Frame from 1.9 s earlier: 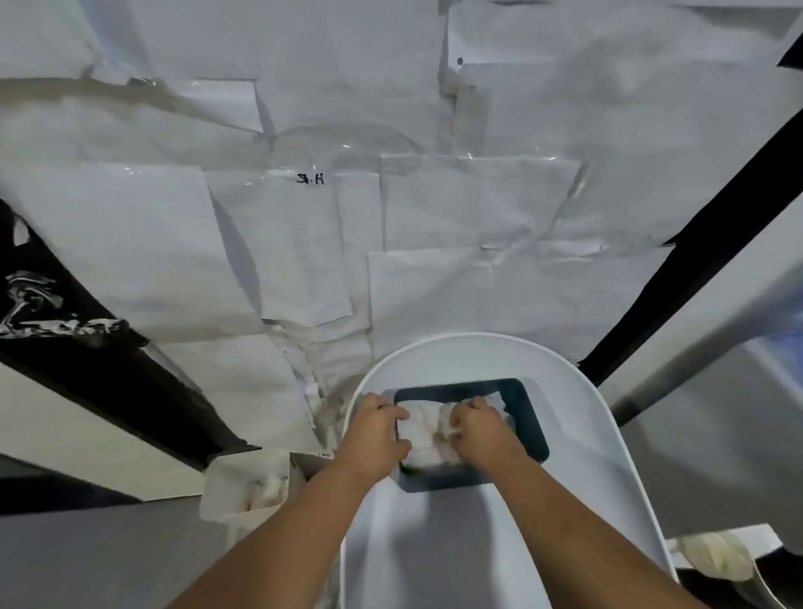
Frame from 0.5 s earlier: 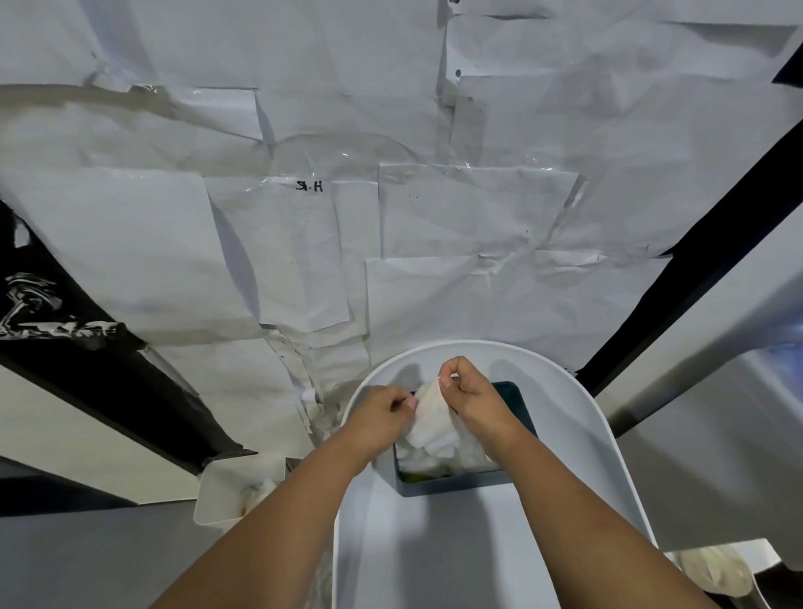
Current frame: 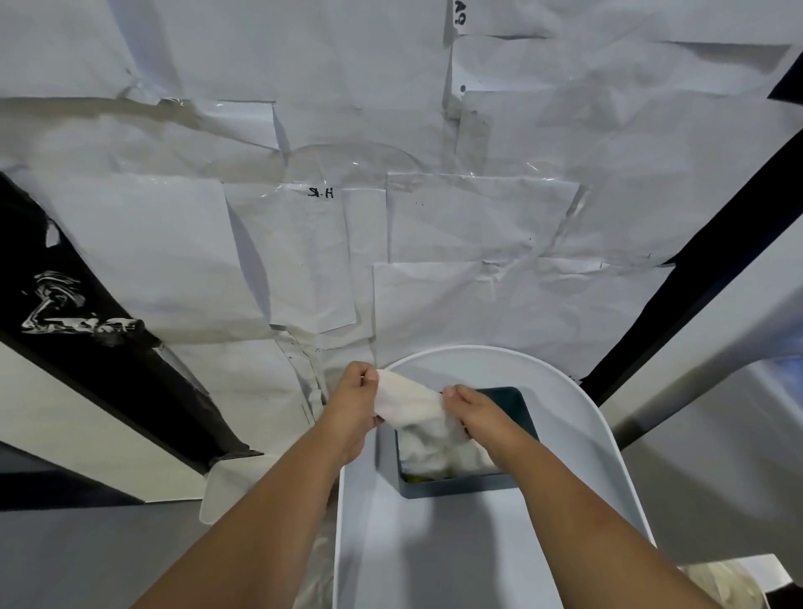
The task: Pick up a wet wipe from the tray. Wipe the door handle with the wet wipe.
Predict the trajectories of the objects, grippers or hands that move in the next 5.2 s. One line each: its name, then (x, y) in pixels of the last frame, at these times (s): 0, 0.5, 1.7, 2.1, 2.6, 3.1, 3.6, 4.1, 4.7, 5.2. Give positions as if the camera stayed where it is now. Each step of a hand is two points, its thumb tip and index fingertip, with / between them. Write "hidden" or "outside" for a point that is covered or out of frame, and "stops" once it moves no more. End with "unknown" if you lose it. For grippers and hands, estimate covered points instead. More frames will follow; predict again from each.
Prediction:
white wet wipe: (410, 403) (425, 420) (306, 441) (179, 468) (65, 480) (82, 414) (136, 328) (98, 334) stops
left hand: (371, 369)/(381, 374) (393, 394)/(379, 368) (257, 429)/(258, 404) (115, 438)/(121, 448) outside/(7, 442) (26, 401)/(36, 412) (1, 333)/(10, 336) outside outside outside
right hand: (441, 394)/(443, 419) (450, 383)/(447, 400) (350, 401)/(342, 395) (249, 410)/(239, 427) (122, 458)/(112, 473) (132, 370)/(113, 385) (153, 294)/(135, 304) (106, 332)/(120, 334) (149, 345)/(126, 344) (140, 341)/(118, 340)

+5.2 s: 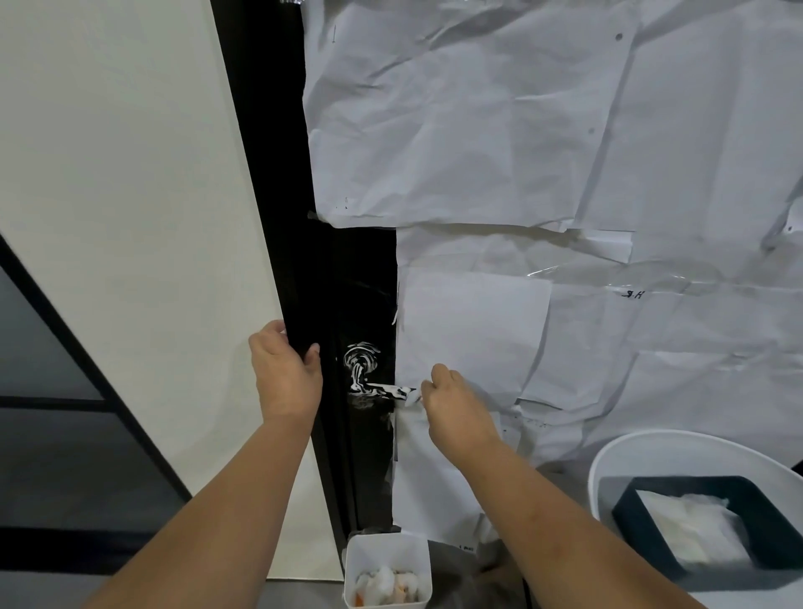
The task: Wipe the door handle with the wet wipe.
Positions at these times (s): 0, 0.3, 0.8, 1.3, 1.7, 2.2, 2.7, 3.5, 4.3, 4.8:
white wet wipe: (415, 397) (413, 403) (415, 393) (413, 395) (410, 394) (408, 397) (407, 400) (404, 402) (434, 389) (410, 402)
right hand: (449, 408)/(430, 406) (435, 390)/(434, 400) (441, 396)/(431, 399) (436, 396)/(430, 400) (444, 399)/(431, 400) (446, 408)/(430, 404) (445, 411)/(433, 408) (442, 403)/(428, 405) (458, 396)/(443, 388) (438, 400)/(429, 404)

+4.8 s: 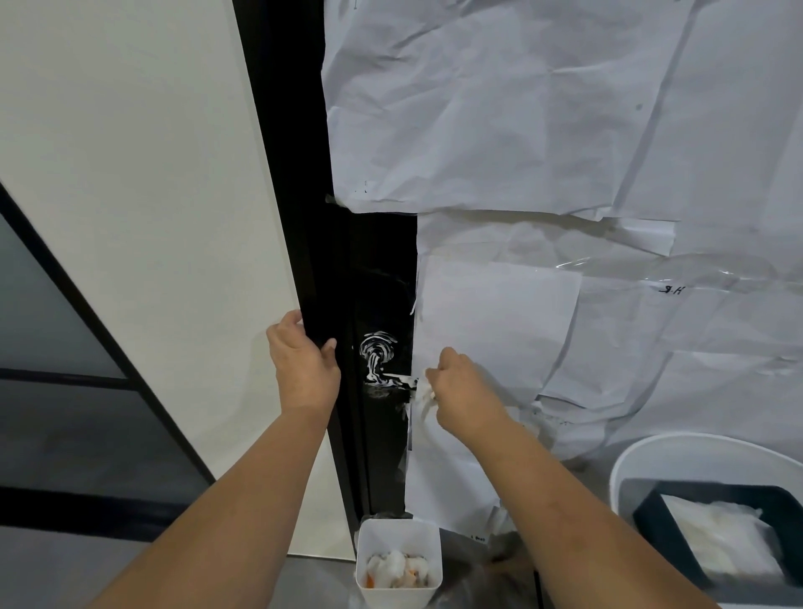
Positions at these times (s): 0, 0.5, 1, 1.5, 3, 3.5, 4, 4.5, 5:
white wet wipe: (427, 394) (408, 393) (399, 391) (390, 390) (382, 359) (379, 355) (394, 369) (376, 360) (372, 371)
left hand: (328, 342)/(300, 310) (329, 342)/(302, 310) (329, 343)/(301, 311) (328, 344)/(301, 311) (328, 336)/(338, 326) (348, 371)/(340, 375) (337, 353)/(356, 341) (357, 345)/(360, 352) (369, 337)/(371, 341)
right hand: (456, 394)/(446, 398) (431, 390)/(418, 387) (416, 388)/(411, 385) (422, 402)/(405, 391) (411, 368)/(383, 353) (401, 338)/(386, 340) (409, 324)/(392, 329) (414, 317)/(399, 313) (395, 381)/(360, 369)

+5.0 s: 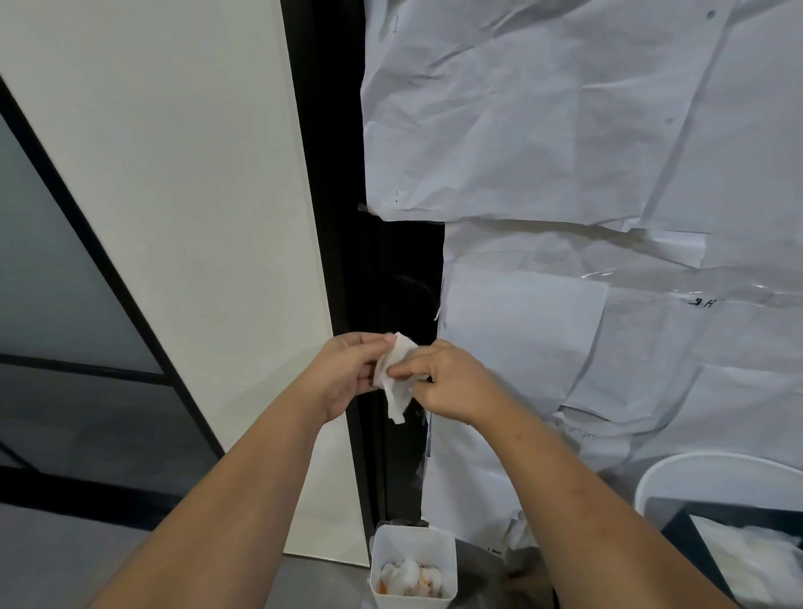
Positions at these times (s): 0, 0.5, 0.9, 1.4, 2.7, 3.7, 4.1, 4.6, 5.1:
white wet wipe: (397, 374) (402, 393) (407, 396) (412, 379) (405, 361) (397, 359) (400, 357) (405, 349) (398, 359)
left hand: (394, 341)/(396, 345) (374, 372)/(378, 360) (401, 373)/(391, 397) (395, 362)/(388, 385) (405, 372)/(394, 383) (401, 353)/(391, 363) (393, 350)/(387, 369) (397, 355)/(393, 367) (402, 352)/(399, 364)
right hand: (418, 384)/(385, 372) (430, 369)/(421, 364) (427, 369)/(411, 359) (454, 383)/(443, 380) (446, 385)/(441, 376) stops

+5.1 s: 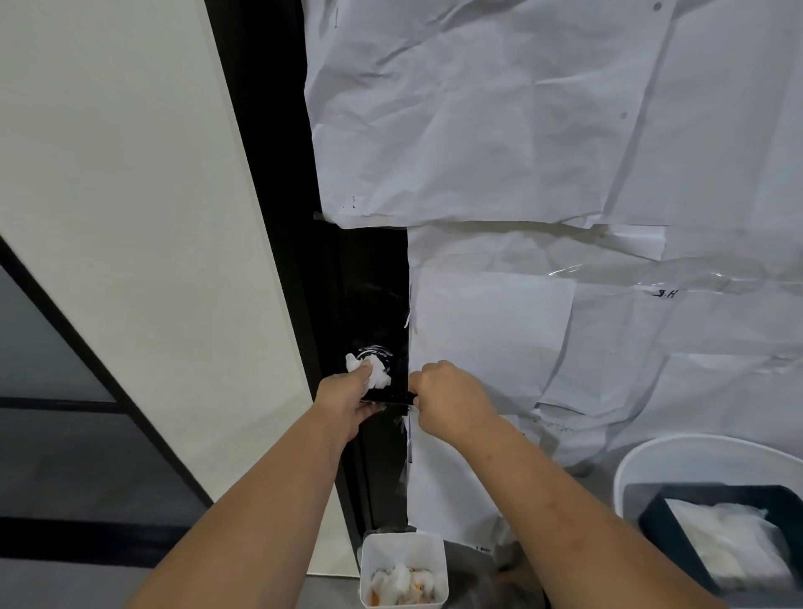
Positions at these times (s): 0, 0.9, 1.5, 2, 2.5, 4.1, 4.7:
white wet wipe: (370, 369) (379, 358) (376, 368) (374, 363) (376, 370) (351, 390) (376, 371)
left hand: (374, 362)/(372, 374) (373, 377)/(365, 379) (377, 381)/(364, 389) (369, 364)/(361, 387) (381, 365)/(384, 369) (354, 386)/(357, 390) (378, 372)/(363, 393)

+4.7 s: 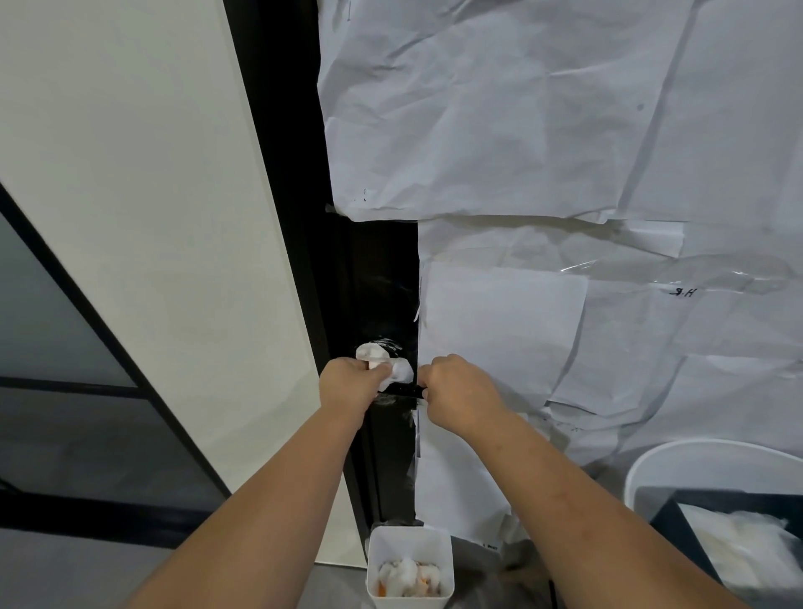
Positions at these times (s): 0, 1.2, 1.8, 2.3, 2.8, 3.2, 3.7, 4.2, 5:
white wet wipe: (385, 364) (376, 358) (368, 350) (371, 353) (368, 349) (378, 347) (406, 354) (387, 362) (369, 351)
left hand: (387, 365)/(372, 385) (372, 366)/(371, 368) (353, 354)/(354, 347) (376, 396)/(368, 381) (354, 349)/(356, 363) (374, 345)/(370, 337) (381, 377)/(398, 364) (373, 354)/(384, 354) (371, 355)/(355, 348)

